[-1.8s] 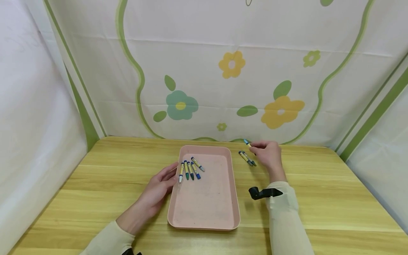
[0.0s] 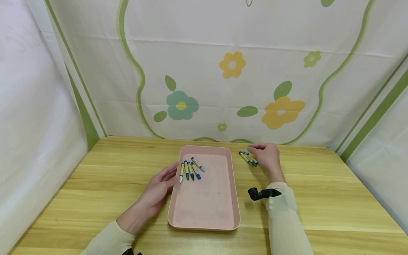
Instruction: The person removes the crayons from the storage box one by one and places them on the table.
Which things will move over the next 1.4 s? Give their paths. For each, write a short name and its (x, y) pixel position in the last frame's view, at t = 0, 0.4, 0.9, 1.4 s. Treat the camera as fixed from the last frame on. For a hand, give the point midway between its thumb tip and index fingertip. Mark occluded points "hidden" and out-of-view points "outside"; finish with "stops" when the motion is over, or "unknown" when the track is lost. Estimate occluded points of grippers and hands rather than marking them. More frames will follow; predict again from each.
right hand: (249, 148) (245, 143) (241, 139) (231, 138)

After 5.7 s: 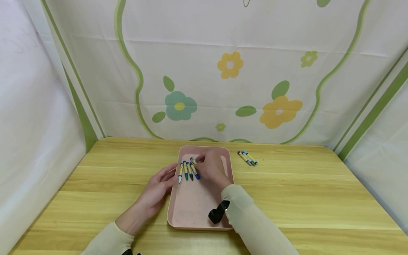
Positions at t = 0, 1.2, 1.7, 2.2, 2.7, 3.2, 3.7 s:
gray crayon: (195, 164) (195, 156) (195, 154) (195, 152) (198, 148) (206, 145) (222, 142)
right hand: (194, 164) (193, 154) (194, 154) (194, 152) (197, 149) (206, 147) (222, 143)

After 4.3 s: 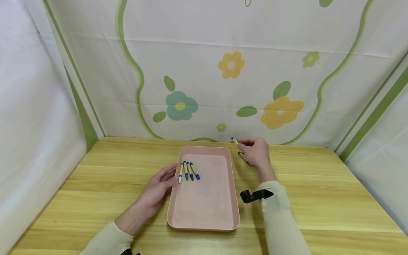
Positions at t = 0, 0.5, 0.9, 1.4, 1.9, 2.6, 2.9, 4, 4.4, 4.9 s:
gray crayon: hidden (249, 143) (255, 143) (256, 146) (254, 155) stops

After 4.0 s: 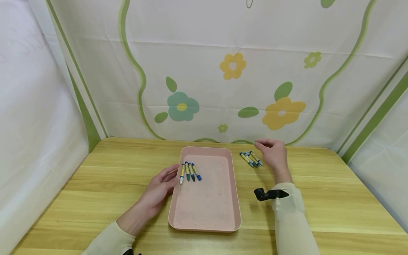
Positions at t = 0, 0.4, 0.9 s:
right hand: (256, 143) (256, 141) (248, 141)

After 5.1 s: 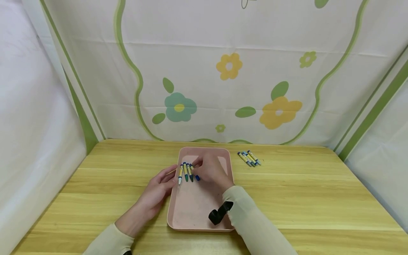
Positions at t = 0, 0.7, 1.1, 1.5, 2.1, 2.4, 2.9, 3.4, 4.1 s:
dark blue crayon: (194, 172) (195, 172) (196, 169) (195, 163) (195, 157) (195, 157) (198, 153) (207, 147) (232, 145)
right hand: (190, 170) (190, 172) (194, 168) (192, 162) (193, 157) (193, 154) (195, 152) (206, 147) (229, 144)

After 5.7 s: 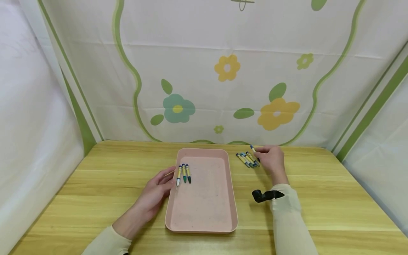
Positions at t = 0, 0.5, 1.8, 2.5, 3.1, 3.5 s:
right hand: (255, 151) (254, 156) (253, 147) (252, 142) (245, 140) (237, 138)

